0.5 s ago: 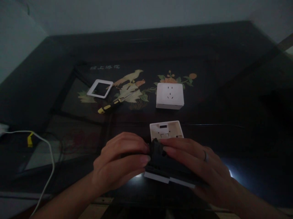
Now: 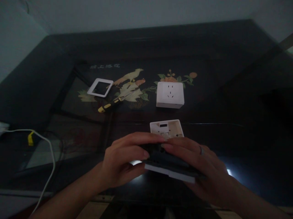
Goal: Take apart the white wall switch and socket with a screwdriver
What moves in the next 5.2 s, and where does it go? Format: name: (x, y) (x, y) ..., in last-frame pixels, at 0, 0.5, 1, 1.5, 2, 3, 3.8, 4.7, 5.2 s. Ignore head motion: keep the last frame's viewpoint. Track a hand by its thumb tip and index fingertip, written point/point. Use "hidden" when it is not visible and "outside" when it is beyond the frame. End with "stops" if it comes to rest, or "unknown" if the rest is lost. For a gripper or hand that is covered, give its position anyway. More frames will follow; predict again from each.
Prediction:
black switch module with white rockers: (169, 164) (167, 147) (166, 147) (162, 149) (160, 147) (92, 103) (94, 102) (96, 108) (98, 108)
open white mounting box: (167, 130) (167, 130) (167, 130) (167, 130) (167, 130) (168, 137) (124, 129) (118, 125) (115, 125)
left hand: (153, 167)/(155, 160) (159, 150)/(155, 127) (159, 150)/(158, 132) (157, 143)/(157, 133) (165, 171)/(159, 126) (92, 107)/(83, 94) (89, 103)/(89, 93) (81, 99)/(81, 95) (89, 104)/(87, 97)
right hand: (179, 163)/(160, 150) (167, 154)/(164, 137) (165, 153)/(161, 135) (163, 156)/(159, 138) (167, 151)/(162, 133) (179, 153)/(166, 127) (136, 142)/(124, 121) (126, 137)/(120, 118) (132, 140)/(118, 115)

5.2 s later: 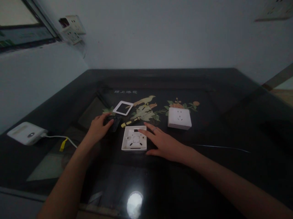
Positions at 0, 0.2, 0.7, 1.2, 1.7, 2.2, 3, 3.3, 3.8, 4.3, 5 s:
black switch module with white rockers: (114, 124) (113, 123) (114, 123) (108, 122) stops
yellow and black screwdriver: (130, 122) (130, 122) (130, 122) (134, 117) (138, 105) (174, 149) (182, 159) stops
white wall socket box: (179, 118) (179, 118) (179, 118) (178, 120) (192, 130) (198, 128) (192, 142) (194, 142) (189, 142) (187, 145) (196, 152)
left hand: (112, 120)/(111, 114) (110, 118)/(110, 114) (120, 119)/(123, 115) (134, 117)/(134, 116) (139, 108)/(139, 104) (175, 141)/(173, 133) (173, 148)/(173, 142) (173, 146)/(174, 139) (194, 150)/(173, 120) (192, 146)/(174, 122) (205, 158)/(183, 126)
right hand: (147, 155)/(138, 131) (144, 150)/(137, 130) (177, 126)/(174, 106) (177, 129)/(177, 112) (194, 141)/(193, 121) (200, 138)/(201, 121) (197, 154)/(192, 132) (198, 154)/(192, 133) (195, 158)/(191, 133) (207, 141)/(205, 142) (209, 153)/(208, 146)

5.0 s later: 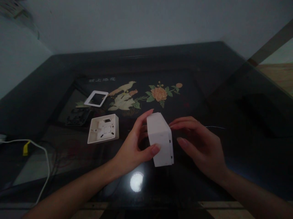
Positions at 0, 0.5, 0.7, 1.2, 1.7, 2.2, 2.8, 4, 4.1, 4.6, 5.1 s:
white wall socket box: (160, 139) (160, 138) (160, 138) (153, 107) (142, 104) (142, 101) (143, 103) (138, 100) (137, 100) (138, 104) (141, 104)
left hand: (164, 146)/(153, 112) (165, 145)/(153, 111) (166, 145)/(155, 111) (169, 117)/(153, 79) (157, 118)/(144, 77) (155, 119)/(148, 86) (158, 115)/(143, 89) (148, 101)/(127, 76) (148, 101)/(129, 77) (150, 106)/(133, 83) (150, 104)/(138, 88)
right hand: (174, 138)/(172, 131) (175, 138)/(171, 128) (164, 153)/(162, 119) (155, 125)/(149, 77) (157, 114)/(141, 81) (161, 114)/(145, 85) (158, 107)/(147, 86) (142, 115)/(138, 86) (144, 113)/(138, 86) (152, 109)/(140, 87) (154, 105)/(144, 91)

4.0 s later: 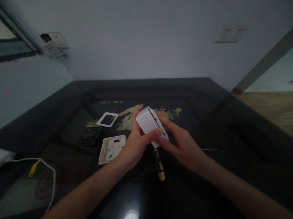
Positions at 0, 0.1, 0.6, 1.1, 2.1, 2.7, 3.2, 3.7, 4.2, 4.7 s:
yellow and black screwdriver: (158, 161) (158, 161) (158, 161) (158, 161) (175, 153) (183, 175) (187, 164) (180, 162) (179, 165) (181, 178)
white wall socket box: (152, 126) (151, 126) (152, 129) (153, 128) (146, 146) (162, 159) (163, 160) (158, 155) (157, 155) (146, 147)
left hand: (162, 129)/(141, 106) (162, 128)/(143, 107) (163, 132)/(147, 112) (161, 129)/(149, 115) (149, 142)/(146, 132) (164, 163)/(151, 139) (165, 166)/(153, 143) (161, 158)/(146, 137) (159, 157)/(147, 138) (150, 149)/(136, 131)
right hand: (155, 138)/(152, 115) (157, 137)/(152, 115) (164, 134)/(154, 116) (164, 130)/(155, 117) (172, 153)/(167, 139) (165, 179)/(172, 171) (174, 174)/(176, 164) (169, 167)/(172, 161) (167, 169)/(170, 165) (173, 176)/(166, 164)

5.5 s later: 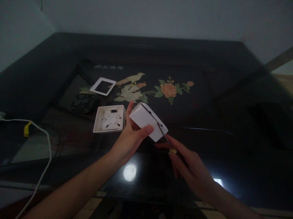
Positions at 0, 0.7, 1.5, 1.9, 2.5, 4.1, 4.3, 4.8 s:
yellow and black screwdriver: (177, 155) (176, 160) (167, 172) (167, 171) (165, 172) (169, 161) (170, 161) (162, 170)
white wall socket box: (148, 122) (144, 116) (146, 116) (146, 115) (150, 117) stops
left hand: (156, 125)/(132, 103) (156, 127)/(139, 107) (161, 131)/(140, 105) (159, 132)/(139, 105) (159, 132)/(142, 107) (157, 131)/(143, 103) stops
right hand: (168, 153)/(159, 134) (169, 160)/(157, 139) (161, 164)/(155, 148) (161, 163)/(156, 148) (160, 158)/(157, 146) (163, 160)/(158, 143) (164, 160)/(158, 143) (155, 159)/(154, 145)

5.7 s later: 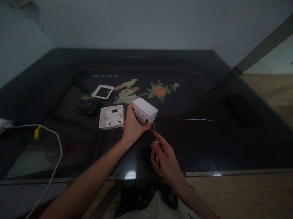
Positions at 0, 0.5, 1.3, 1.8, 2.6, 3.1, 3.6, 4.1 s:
yellow and black screwdriver: (157, 151) (170, 130) (163, 132) (160, 133) (179, 120) (173, 109) (176, 109) (168, 122)
white wall socket box: (145, 111) (143, 115) (144, 116) (144, 116) (140, 115) (142, 118) (149, 124) (155, 133)
white square cover frame: hidden hidden (152, 112) (153, 113) (162, 111) (155, 108) stops
left hand: (150, 123)/(135, 102) (152, 123)/(140, 107) (155, 127)/(135, 103) (154, 128)/(136, 105) (147, 117)/(141, 108) (146, 121)/(135, 101) (148, 123)/(145, 106) (160, 150)/(154, 114)
right hand: (150, 142)/(150, 134) (156, 130)/(162, 119) (157, 133)/(149, 120) (156, 132)/(150, 121) (170, 117)/(169, 114) (167, 109)/(165, 105) (174, 109)/(170, 106) (162, 113)/(158, 115)

